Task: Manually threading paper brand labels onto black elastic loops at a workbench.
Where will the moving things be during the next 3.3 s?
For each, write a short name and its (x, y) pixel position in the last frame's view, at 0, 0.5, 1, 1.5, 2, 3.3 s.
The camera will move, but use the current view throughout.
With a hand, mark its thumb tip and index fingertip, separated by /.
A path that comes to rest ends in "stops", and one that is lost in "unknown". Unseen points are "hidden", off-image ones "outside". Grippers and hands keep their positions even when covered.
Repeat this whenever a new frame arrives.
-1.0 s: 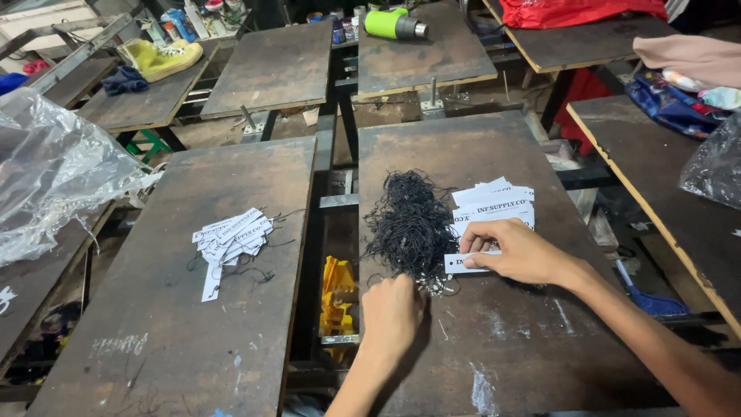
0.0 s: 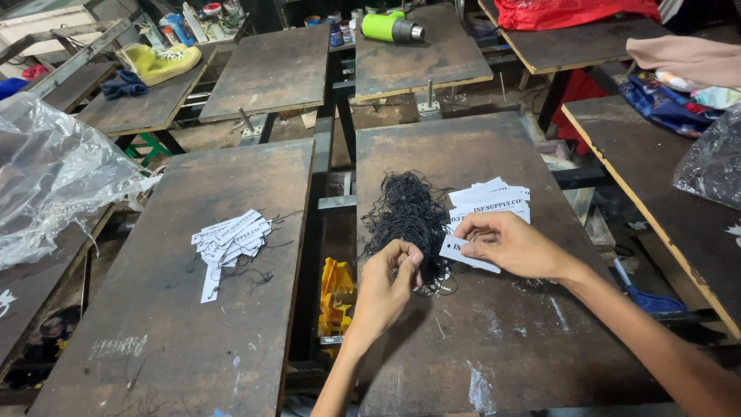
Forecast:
black elastic loop: (415, 262) (427, 264) stops
left hand: (419, 255)/(425, 263) (432, 266)/(436, 257) (433, 263)/(438, 251) (433, 258)/(440, 246) stops
right hand: (457, 249)/(454, 244) (445, 257)/(441, 252) (452, 252)/(443, 245) (449, 253)/(439, 242) (446, 256)/(434, 240) (441, 249)/(436, 245)

